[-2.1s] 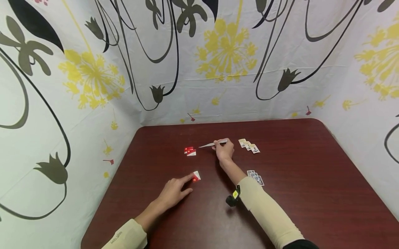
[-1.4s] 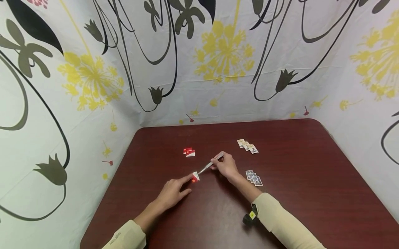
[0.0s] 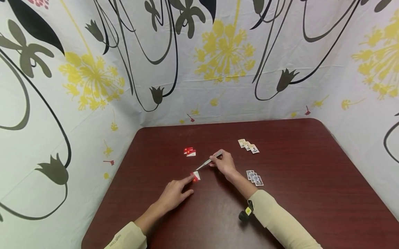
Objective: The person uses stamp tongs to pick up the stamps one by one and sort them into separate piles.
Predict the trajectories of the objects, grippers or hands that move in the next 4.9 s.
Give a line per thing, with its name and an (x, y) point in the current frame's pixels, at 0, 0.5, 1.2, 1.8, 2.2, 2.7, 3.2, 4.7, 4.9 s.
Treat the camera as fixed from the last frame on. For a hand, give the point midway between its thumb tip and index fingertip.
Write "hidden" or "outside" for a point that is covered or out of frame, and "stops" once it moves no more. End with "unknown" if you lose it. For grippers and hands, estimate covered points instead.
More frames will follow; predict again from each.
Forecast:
metal stamp tongs: (208, 161) (208, 162) (210, 164) (208, 168) (207, 168) (210, 163) (210, 164) (210, 170) (210, 171)
right hand: (215, 157) (215, 158) (216, 161) (214, 164) (214, 164) (216, 159) (215, 160) (215, 167) (215, 167)

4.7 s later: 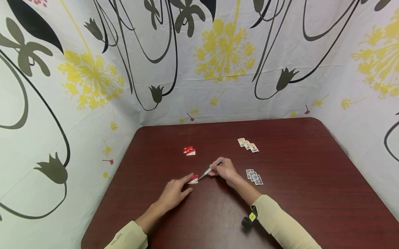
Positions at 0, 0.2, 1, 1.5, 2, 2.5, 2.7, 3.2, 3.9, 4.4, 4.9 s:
metal stamp tongs: (210, 169) (210, 170) (210, 170) (210, 167) (210, 167) (212, 164) (212, 159) (212, 150) stops
red and white stamp: (193, 179) (193, 179) (193, 179) (193, 179) (193, 179) (195, 176) (196, 169) (195, 157) stops
right hand: (215, 166) (215, 166) (216, 166) (215, 163) (215, 164) (218, 160) (219, 155) (220, 148) stops

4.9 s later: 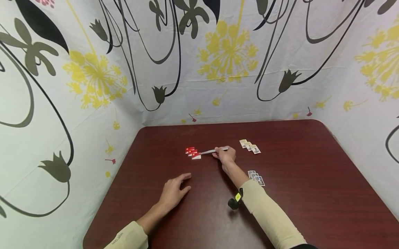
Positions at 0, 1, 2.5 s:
metal stamp tongs: (213, 151) (212, 153) (230, 164)
right hand: (220, 149) (220, 150) (236, 165)

